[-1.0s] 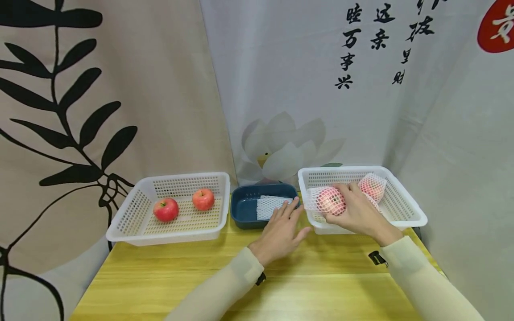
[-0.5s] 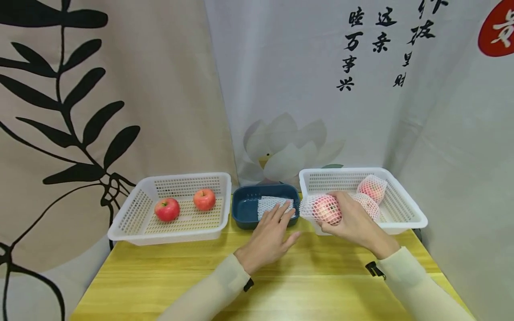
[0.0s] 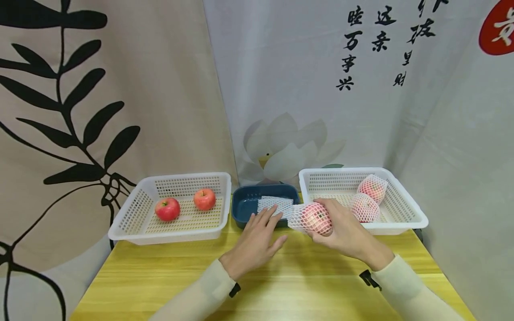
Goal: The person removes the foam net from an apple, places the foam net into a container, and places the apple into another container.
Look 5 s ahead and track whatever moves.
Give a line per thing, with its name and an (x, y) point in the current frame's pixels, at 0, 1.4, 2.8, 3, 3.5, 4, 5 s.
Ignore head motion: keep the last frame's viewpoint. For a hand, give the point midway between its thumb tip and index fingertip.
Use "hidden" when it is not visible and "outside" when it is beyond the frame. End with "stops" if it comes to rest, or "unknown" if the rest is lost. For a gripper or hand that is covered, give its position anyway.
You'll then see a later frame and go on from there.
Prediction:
red apple: (316, 218) (287, 254) (287, 248) (287, 248) (283, 251) (278, 252) (268, 252)
white foam net: (311, 218) (281, 256) (282, 249) (282, 249) (282, 251) (284, 253) (280, 250)
left hand: (280, 224) (257, 241) (259, 250) (260, 248) (266, 247) (275, 253) (268, 250)
right hand: (307, 217) (278, 253) (279, 248) (278, 248) (274, 251) (275, 247) (281, 251)

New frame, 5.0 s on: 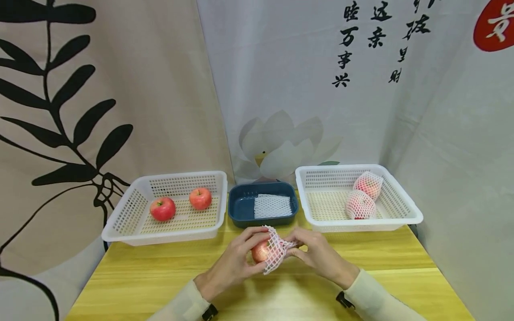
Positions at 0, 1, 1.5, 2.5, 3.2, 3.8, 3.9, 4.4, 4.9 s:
red apple: (266, 251) (257, 248) (248, 246) (247, 247) (251, 253) (253, 255) (252, 255) (253, 253) (253, 250)
white foam net: (277, 249) (277, 247) (281, 244) (268, 206) (267, 188) (266, 196) (267, 197) (270, 196) (272, 197)
left hand: (265, 249) (260, 246) (251, 245) (252, 246) (255, 252) (257, 255) (257, 255) (257, 252) (256, 249)
right hand: (279, 250) (276, 245) (280, 233) (275, 201) (270, 186) (265, 201) (265, 208) (267, 207) (268, 211)

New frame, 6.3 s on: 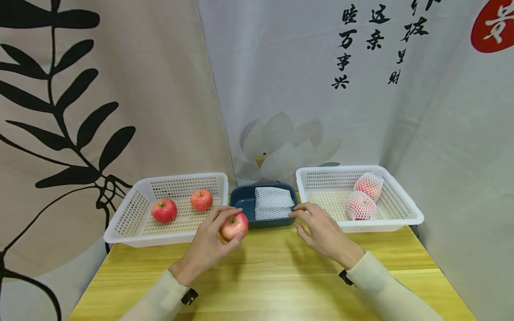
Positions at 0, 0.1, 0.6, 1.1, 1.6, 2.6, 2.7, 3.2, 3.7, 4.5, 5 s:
red apple: (234, 226) (231, 223) (221, 212) (213, 207) (209, 206) (205, 216) stops
left hand: (237, 223) (235, 220) (224, 209) (215, 202) (210, 200) (210, 212) (209, 214) (212, 215) (213, 208) (220, 204) (242, 210)
right hand: (288, 220) (289, 220) (295, 220) (302, 219) (309, 218) (317, 212) (318, 212) (319, 212) (319, 211) (322, 208) (326, 205)

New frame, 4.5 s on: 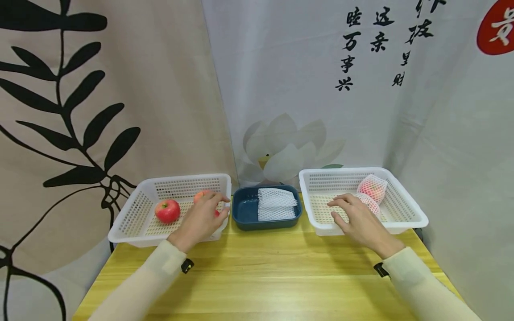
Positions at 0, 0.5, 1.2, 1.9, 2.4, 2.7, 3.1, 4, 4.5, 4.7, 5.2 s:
red apple: (366, 208) (366, 208) (366, 208) (366, 208) (366, 208) (366, 208) (366, 208) (362, 210) (361, 210) (359, 210) (350, 208)
white foam net: (366, 206) (366, 206) (366, 206) (366, 206) (366, 206) (366, 206) (366, 206) (360, 210) (359, 210) (358, 210) (347, 209)
left hand: (223, 205) (245, 210) (276, 222) (295, 221) (305, 217) (310, 215) (311, 211) (311, 207) unknown
right hand: (325, 210) (329, 207) (337, 201) (346, 195) (354, 196) (355, 202) (351, 203) (351, 209) (349, 209) (346, 211) (337, 211)

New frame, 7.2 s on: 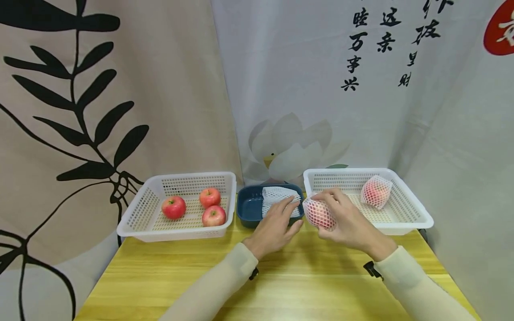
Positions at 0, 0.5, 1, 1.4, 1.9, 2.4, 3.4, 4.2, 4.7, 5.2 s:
red apple: (322, 214) (313, 223) (300, 240) (290, 255) (283, 259) (283, 257) (285, 255) (284, 258) (278, 256) (274, 253)
white foam net: (320, 213) (311, 222) (297, 240) (288, 255) (281, 259) (281, 257) (282, 255) (282, 256) (282, 256) (278, 253)
left hand: (296, 211) (284, 216) (274, 224) (266, 229) (261, 237) (260, 244) (261, 251) (268, 251) stops
right hand: (312, 214) (304, 222) (290, 239) (281, 254) (274, 260) (273, 255) (277, 254) (276, 255) (276, 253) (284, 254)

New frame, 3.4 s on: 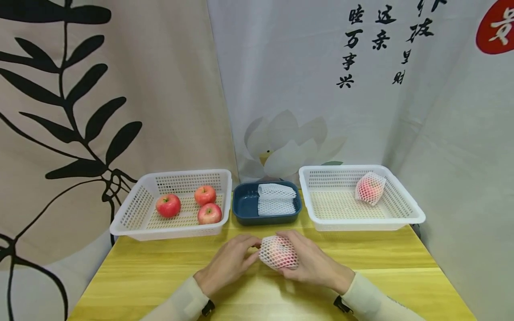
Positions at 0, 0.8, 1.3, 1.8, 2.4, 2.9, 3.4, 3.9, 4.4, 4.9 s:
red apple: (281, 252) (280, 255) (275, 254) (270, 251) (273, 253) (268, 246) (266, 243) (261, 240) (256, 240) (257, 241)
white foam net: (278, 252) (278, 254) (278, 254) (275, 251) (277, 252) (278, 246) (280, 241) (289, 238) (287, 219) (280, 194)
left hand: (257, 248) (264, 249) (267, 252) (266, 251) (268, 254) (263, 247) (265, 243) (261, 239) stops
right hand: (273, 251) (272, 252) (272, 250) (280, 251) (281, 250) (288, 244) (281, 241) (289, 228) (292, 214) (289, 194)

